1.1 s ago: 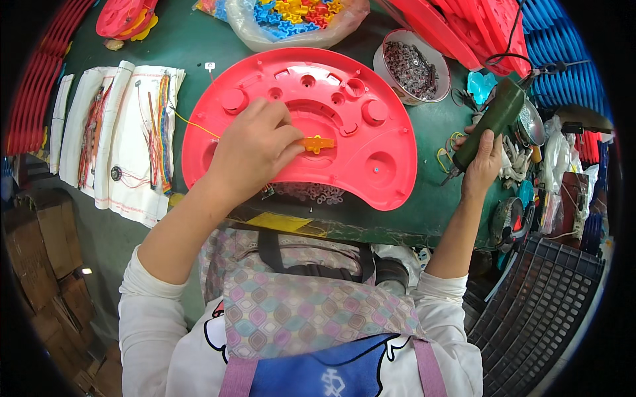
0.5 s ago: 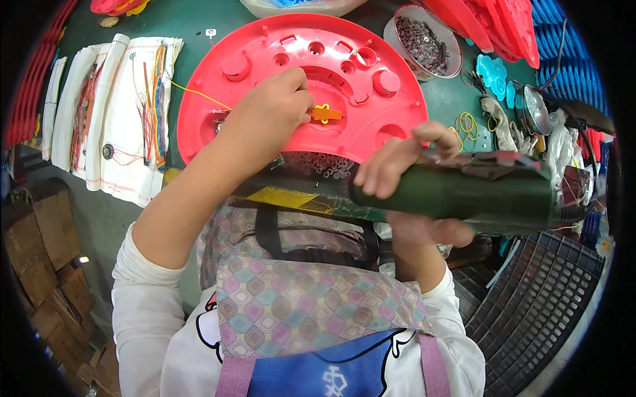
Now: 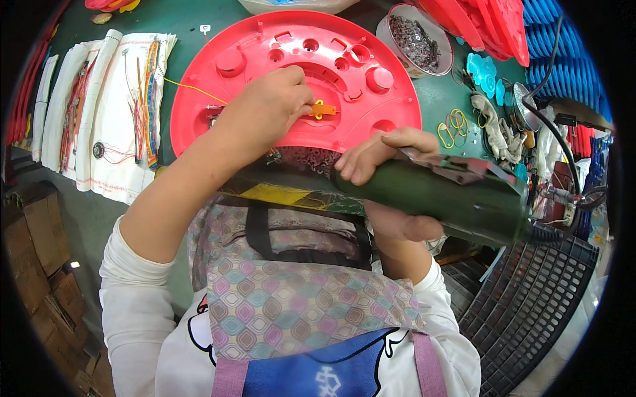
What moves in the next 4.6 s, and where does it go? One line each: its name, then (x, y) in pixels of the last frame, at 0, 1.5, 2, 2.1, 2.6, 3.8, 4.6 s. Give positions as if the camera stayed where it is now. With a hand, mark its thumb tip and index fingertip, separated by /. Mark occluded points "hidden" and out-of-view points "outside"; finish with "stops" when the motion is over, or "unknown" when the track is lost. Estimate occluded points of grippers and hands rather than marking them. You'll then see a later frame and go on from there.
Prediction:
green electric screwdriver: (437, 196) (456, 116) (448, 116) (444, 115) (450, 123) (474, 115) (523, 174)
left hand: (303, 109)/(305, 101) (301, 126)/(301, 111) (300, 115)/(307, 87) (299, 113)/(306, 89) (300, 126)/(309, 107) (322, 123)/(321, 110) (362, 140)/(368, 124)
right hand: (442, 264)/(385, 128) (505, 199)/(430, 46) (468, 187)/(383, 45) (452, 185)/(368, 44) (480, 205)/(397, 58) (492, 160)/(401, 41) (532, 184)/(514, 140)

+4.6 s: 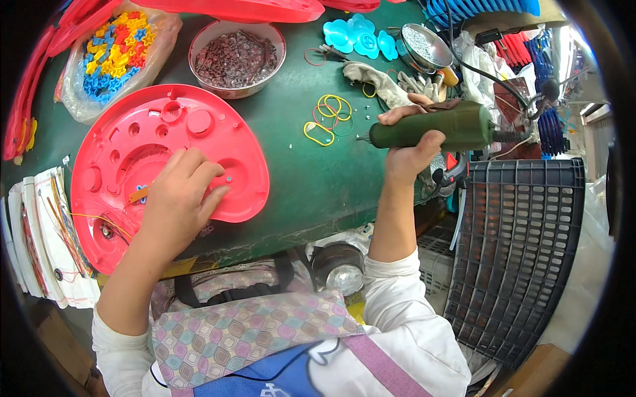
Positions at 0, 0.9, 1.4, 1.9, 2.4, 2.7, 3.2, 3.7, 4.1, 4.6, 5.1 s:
green electric screwdriver: (434, 129) (340, 167) (326, 163) (307, 119) (423, 119) (429, 122) (205, 173) (105, 192) (100, 196) (113, 195) (130, 193)
yellow wire with white connector: (94, 217) (94, 217) (94, 217) (94, 217) (94, 217) (94, 217) (94, 217) (94, 217) (94, 217) (117, 206) (104, 187)
left hand: (219, 190)/(214, 174) (230, 184)/(223, 176) (228, 190)/(223, 176) (222, 186)/(216, 182) (234, 194)/(232, 186) (226, 190)/(225, 178) (159, 193)/(150, 185) (144, 193)/(140, 192) (146, 192)/(141, 191) (104, 217)/(93, 207) (122, 234)/(112, 225)
right hand: (448, 139)/(412, 93) (427, 243)/(281, 90) (373, 222)/(261, 117) (376, 155)/(257, 91) (436, 121)/(401, 79) (467, 139)/(410, 70) (345, 244)/(151, 90) (80, 241)/(99, 132) (83, 250)/(94, 148) (199, 274)/(70, 117) (175, 235)/(99, 137)

